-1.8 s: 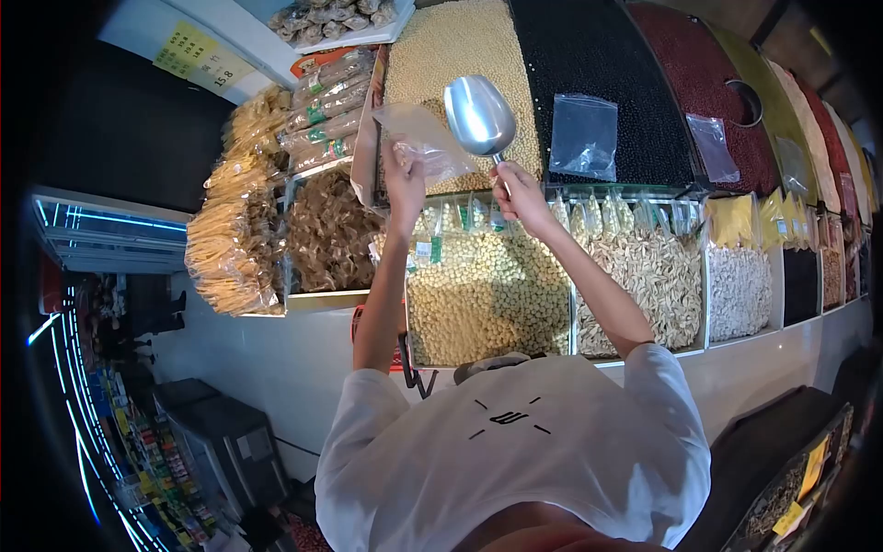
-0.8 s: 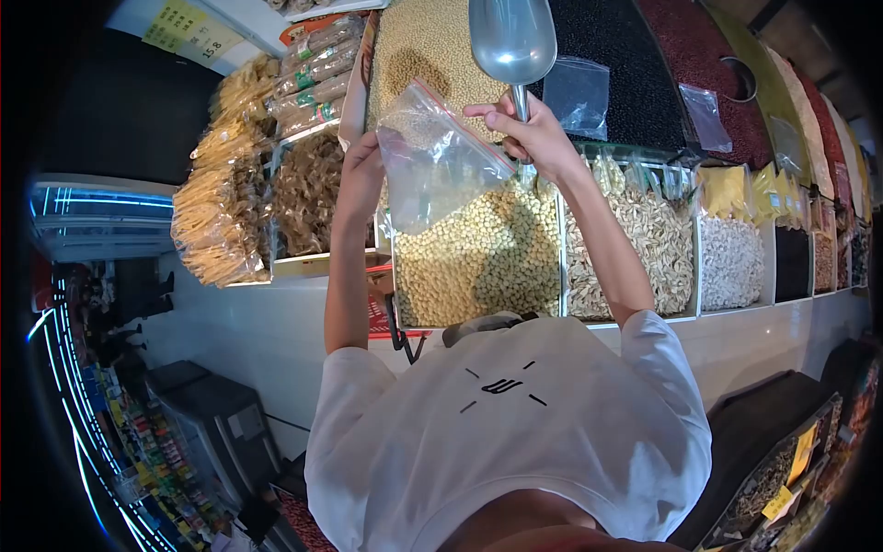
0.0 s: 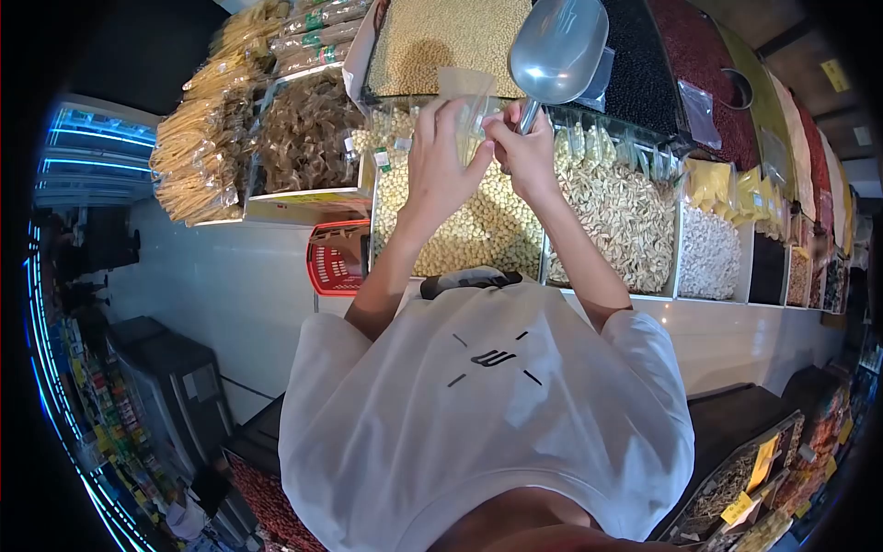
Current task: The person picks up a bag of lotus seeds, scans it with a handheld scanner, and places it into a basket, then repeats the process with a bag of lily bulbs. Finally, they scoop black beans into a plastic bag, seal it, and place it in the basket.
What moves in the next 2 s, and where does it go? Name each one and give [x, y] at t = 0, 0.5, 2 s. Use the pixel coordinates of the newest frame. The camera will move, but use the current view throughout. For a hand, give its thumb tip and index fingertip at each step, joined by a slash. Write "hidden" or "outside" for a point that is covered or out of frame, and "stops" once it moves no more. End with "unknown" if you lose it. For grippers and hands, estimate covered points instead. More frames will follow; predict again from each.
metal scoop: [556, 52] [545, 81] [502, 55]
clear zip bag with red seal: [466, 103] [464, 135] hidden
left hand: [486, 141]/[461, 97] [451, 171]/[454, 166] [425, 16]/[418, 14]
right hand: [486, 123]/[514, 117] [508, 149]/[529, 149] [517, 56]/[510, 67]

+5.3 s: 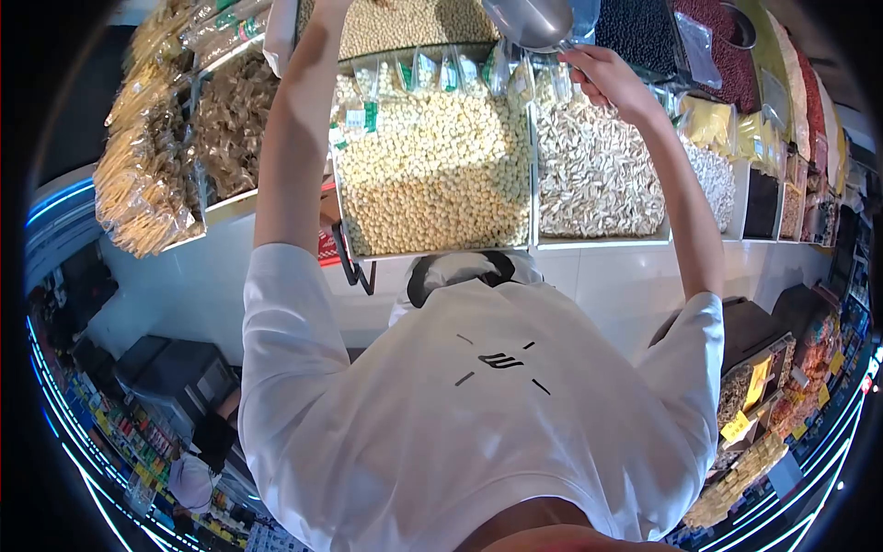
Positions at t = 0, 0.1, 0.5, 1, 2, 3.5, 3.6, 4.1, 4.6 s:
metal scoop: hidden [511, 13] outside outside hidden hidden hidden outside outside

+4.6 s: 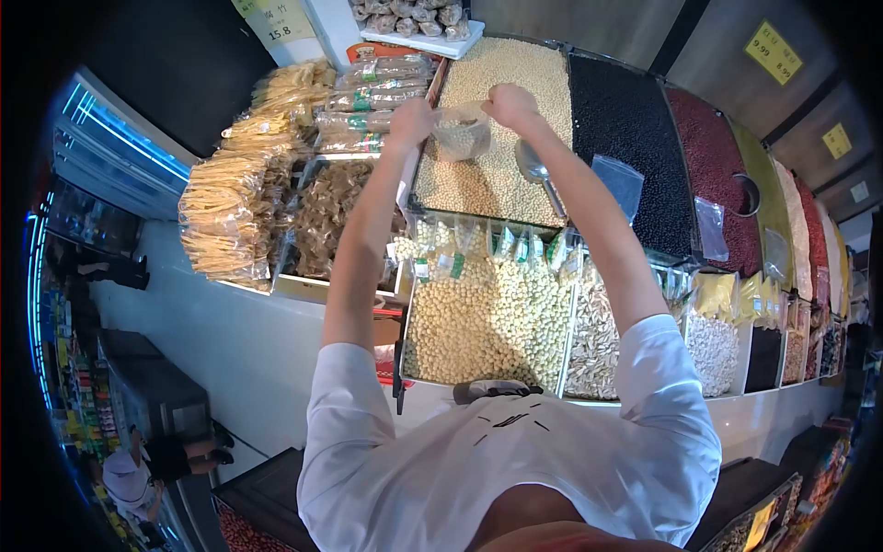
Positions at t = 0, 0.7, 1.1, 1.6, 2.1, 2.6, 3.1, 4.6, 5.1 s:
clear zip bag with red seal: [459, 134] [518, 310] [527, 301] [529, 299] [549, 296] [550, 301] [536, 299] [548, 303] [546, 304]
left hand: [430, 120]/[426, 117] [493, 283]/[494, 270] [503, 292]/[513, 279] [496, 283]/[499, 277] [558, 300]/[559, 286] [555, 299]/[552, 294] [530, 290]/[531, 276] [551, 297]/[549, 293] [546, 296]/[545, 292]
right hand: [487, 106]/[496, 105] [550, 292]/[559, 292] [556, 290]/[561, 290] [564, 293]/[567, 290] [560, 295]/[571, 283] [558, 299]/[566, 286] [560, 296]/[567, 284] [559, 299]/[564, 290] [553, 299]/[558, 289]

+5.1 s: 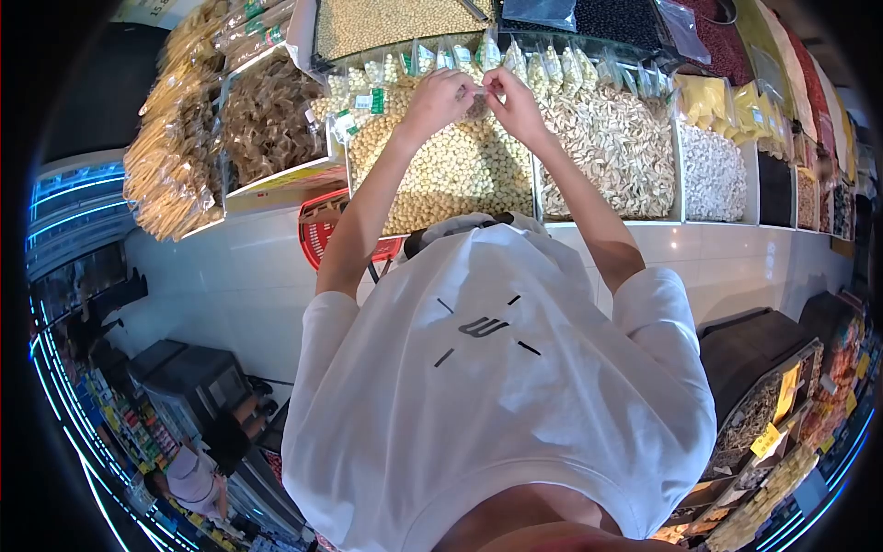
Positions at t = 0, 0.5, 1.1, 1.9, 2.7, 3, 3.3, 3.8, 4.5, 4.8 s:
clear zip bag with red seal: [477, 102] [471, 104] [484, 106] [487, 107] [472, 107] [468, 107] [465, 108] [456, 107] [445, 106] [443, 106]
left hand: [475, 93]/[472, 90] [463, 97]/[460, 90] [487, 101]/[485, 91] [484, 95]/[482, 93] [469, 96]/[467, 92] [464, 96]/[462, 93] [458, 96]/[455, 94] [447, 95]/[444, 94] [436, 91]/[433, 85] [438, 92]/[435, 87]
right hand: [485, 95]/[485, 82] [478, 97]/[478, 80] [496, 99]/[500, 80] [497, 97]/[499, 79] [480, 97]/[475, 77] [477, 95]/[470, 77] [472, 94]/[464, 77] [465, 95]/[456, 79] [452, 96]/[448, 78] [444, 94]/[441, 75]

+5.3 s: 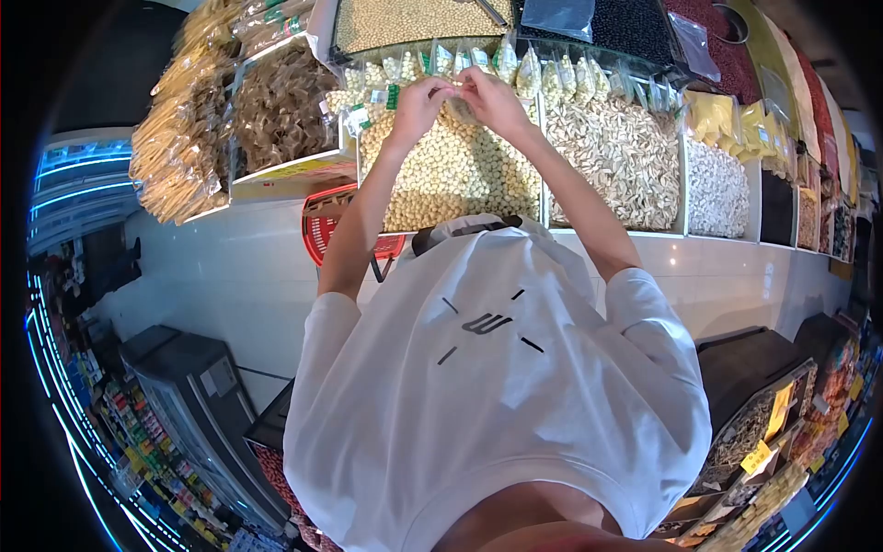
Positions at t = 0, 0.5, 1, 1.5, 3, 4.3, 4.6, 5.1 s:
clear zip bag with red seal: [458, 106] [479, 104] [494, 108] [472, 107] [484, 147] [557, 236] [552, 237] [433, 274]
left hand: [451, 90]/[450, 86] [445, 88]/[444, 84] [486, 99]/[490, 94] [436, 96]/[444, 85] [478, 161]/[467, 128] [557, 257]/[522, 207] [548, 251]/[532, 215] [405, 279]/[417, 296]
right hand: [465, 92]/[466, 80] [522, 99]/[524, 90] [511, 96]/[511, 89] [507, 95]/[509, 90] [494, 174]/[494, 136] [590, 256]/[550, 230] [575, 266]/[544, 232] [461, 289]/[433, 261]

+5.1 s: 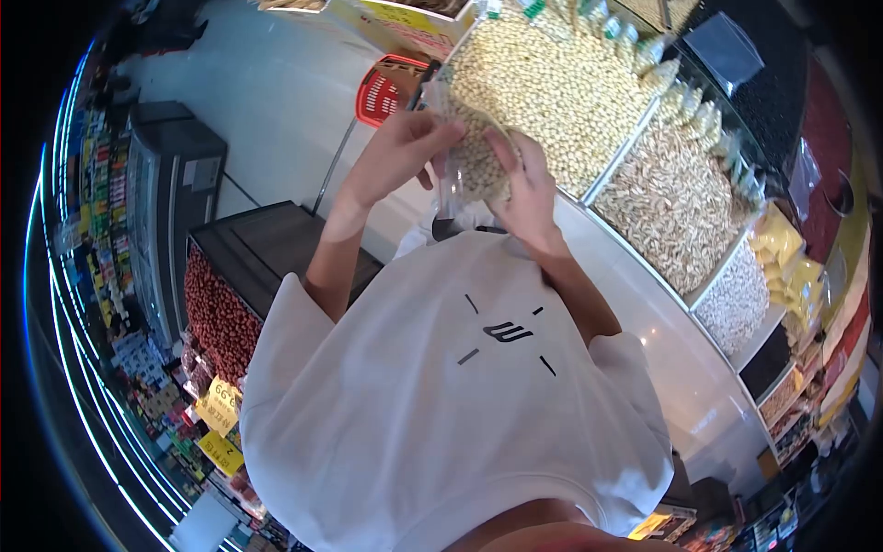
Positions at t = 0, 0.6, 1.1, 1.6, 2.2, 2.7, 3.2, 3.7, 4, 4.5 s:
clear zip bag with red seal: [473, 152] [360, 88] [426, 99] [400, 62] hidden hidden hidden hidden hidden hidden
black and orange corded handheld scanner: hidden hidden [405, 119] [455, 162] [519, 225] [545, 327] [554, 324] [565, 321] [551, 334] [538, 332]
left hand: [453, 123]/[450, 151] [366, 93]/[363, 98] [426, 110]/[427, 113] [413, 94]/[413, 105] [431, 120]/[419, 100] [520, 310]/[530, 305] [501, 340]/[512, 337] [503, 361]/[514, 368] [499, 399]/[500, 399] [520, 356]/[530, 352]
right hand: [489, 183]/[489, 130] [410, 123]/[434, 117] [408, 117]/[412, 116] [408, 122]/[415, 123] [496, 317]/[498, 319] [493, 365]/[496, 364] [503, 363]/[500, 363] [519, 460]/[519, 459] [546, 388]/[530, 398] [507, 370]/[504, 372]

